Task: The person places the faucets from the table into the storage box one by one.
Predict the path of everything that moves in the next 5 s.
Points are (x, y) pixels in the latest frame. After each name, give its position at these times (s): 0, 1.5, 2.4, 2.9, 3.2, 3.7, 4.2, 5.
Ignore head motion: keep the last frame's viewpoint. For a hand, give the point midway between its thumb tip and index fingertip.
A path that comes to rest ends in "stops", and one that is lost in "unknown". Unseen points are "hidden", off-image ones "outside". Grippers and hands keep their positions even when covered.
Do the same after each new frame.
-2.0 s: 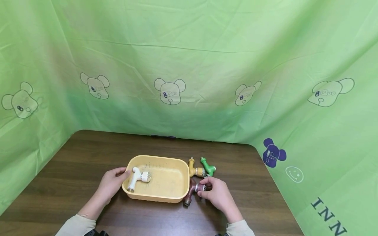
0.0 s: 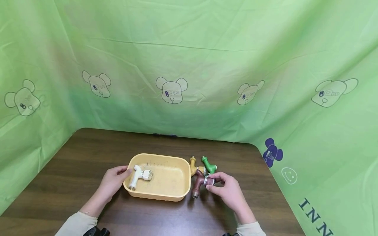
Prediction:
maroon faucet: (201, 182) (196, 170) (189, 168) (184, 166) (182, 165) (178, 165) (176, 164) (171, 166)
right hand: (218, 182) (214, 172) (206, 170) (201, 168) (199, 166) (195, 165) (193, 165) (189, 166)

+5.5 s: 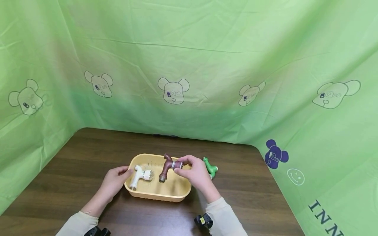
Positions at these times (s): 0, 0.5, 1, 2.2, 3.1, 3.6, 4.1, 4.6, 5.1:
maroon faucet: (169, 166) (166, 167) (164, 168) (160, 170) (159, 170) (158, 170) (159, 172) stops
right hand: (186, 166) (183, 167) (181, 169) (177, 170) (175, 170) (174, 170) (174, 171) stops

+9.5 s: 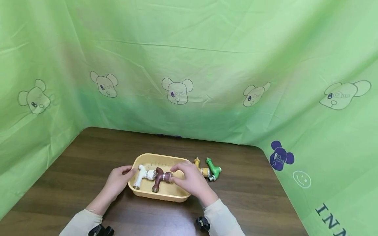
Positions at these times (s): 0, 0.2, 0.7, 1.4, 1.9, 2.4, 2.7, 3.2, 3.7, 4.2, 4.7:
right hand: (181, 174) (181, 176) (184, 175) (190, 172) (198, 168) (203, 165) (208, 164) (211, 163) (213, 164) (214, 167) (215, 168)

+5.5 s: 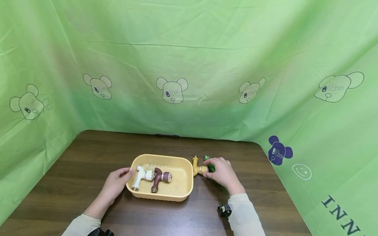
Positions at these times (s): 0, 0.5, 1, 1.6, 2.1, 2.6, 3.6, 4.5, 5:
yellow faucet: (197, 170) (197, 169) (197, 170) (198, 169) (199, 167) (201, 164) (203, 161) (197, 162) (194, 163)
right hand: (213, 169) (213, 170) (213, 170) (214, 170) (215, 167) (217, 165) (220, 162) (214, 163) (211, 164)

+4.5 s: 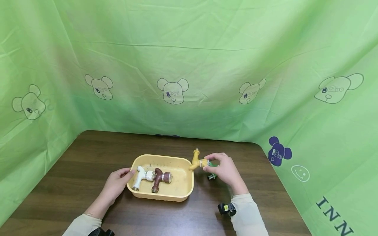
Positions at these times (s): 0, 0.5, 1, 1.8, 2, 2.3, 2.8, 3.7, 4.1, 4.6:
yellow faucet: (197, 163) (194, 164) (191, 165) (187, 167) (186, 168) (184, 169) (182, 172) (178, 175) stops
right hand: (214, 163) (211, 165) (208, 166) (204, 169) (203, 169) (201, 171) (199, 173) (194, 176) (193, 177) (192, 178)

